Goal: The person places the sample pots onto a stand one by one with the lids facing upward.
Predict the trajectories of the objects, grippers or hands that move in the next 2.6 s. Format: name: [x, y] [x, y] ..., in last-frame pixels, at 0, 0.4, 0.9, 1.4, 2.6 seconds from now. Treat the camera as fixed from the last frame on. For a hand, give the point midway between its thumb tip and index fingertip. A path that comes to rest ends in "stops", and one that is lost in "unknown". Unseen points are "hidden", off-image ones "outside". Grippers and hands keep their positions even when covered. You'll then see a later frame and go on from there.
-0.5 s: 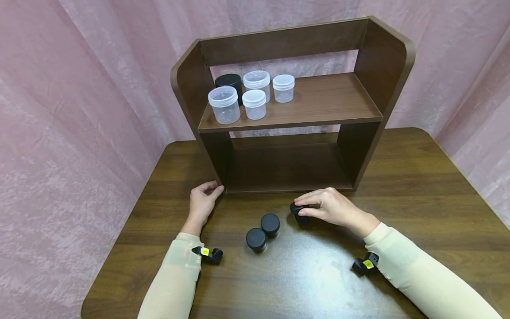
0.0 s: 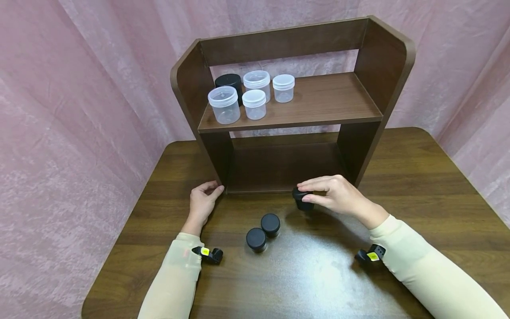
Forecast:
small black sample pot: [304, 198] [304, 184] [305, 175] [305, 159] [289, 103]
right hand: [299, 196] [301, 182] [303, 173] [305, 157] [287, 97]

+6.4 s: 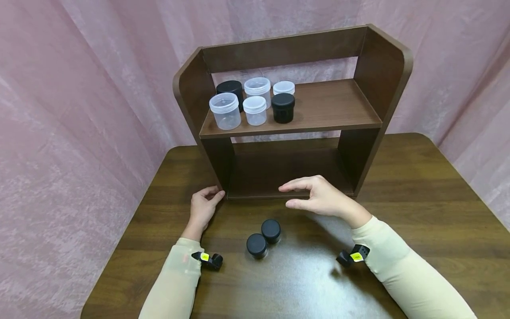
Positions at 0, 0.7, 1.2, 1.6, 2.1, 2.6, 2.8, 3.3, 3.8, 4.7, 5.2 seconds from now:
small black sample pot: [271, 231] [271, 232] [272, 228] [278, 220] [282, 216] [281, 217] [281, 217] [280, 215] [281, 211] [294, 185] [311, 158]
right hand: [280, 198] [267, 231] [268, 228] [275, 220] [278, 216] [277, 216] [277, 214] [276, 208] [277, 204] [294, 179] [314, 152]

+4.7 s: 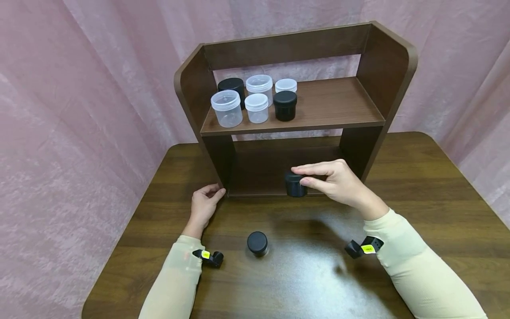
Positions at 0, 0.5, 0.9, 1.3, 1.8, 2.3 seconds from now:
small black sample pot: [296, 183] [314, 156] [322, 141] [329, 111] [319, 94] [314, 93]
right hand: [296, 178] [316, 151] [327, 132] [333, 107] [318, 91] [310, 87]

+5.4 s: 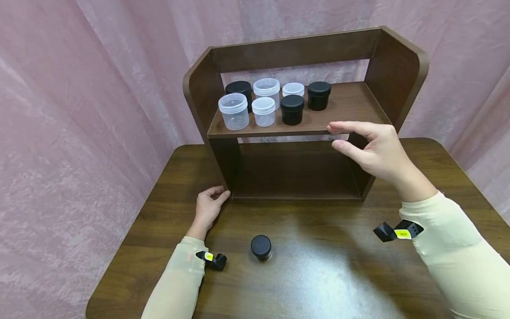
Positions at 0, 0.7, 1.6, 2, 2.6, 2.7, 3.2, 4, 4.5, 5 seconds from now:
small black sample pot: [261, 247] [261, 247] [261, 247] [261, 247] [266, 237] [267, 234] [270, 230] [269, 231] [269, 233] [272, 227]
right hand: [330, 137] [305, 188] [262, 246] [259, 250] [264, 239] [265, 236] [269, 232] [267, 232] [267, 228] [269, 222]

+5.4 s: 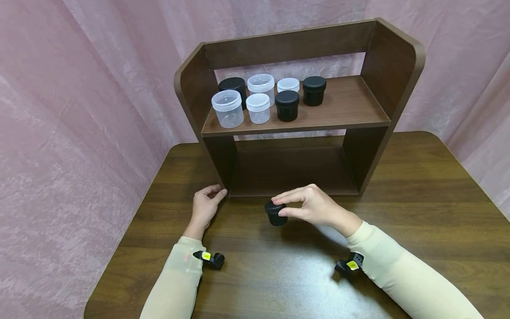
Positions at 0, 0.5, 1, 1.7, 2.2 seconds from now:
small black sample pot: [277, 213] [293, 180] [308, 153] [320, 109] [319, 108]
right hand: [274, 209] [295, 178] [312, 150] [323, 105] [317, 103]

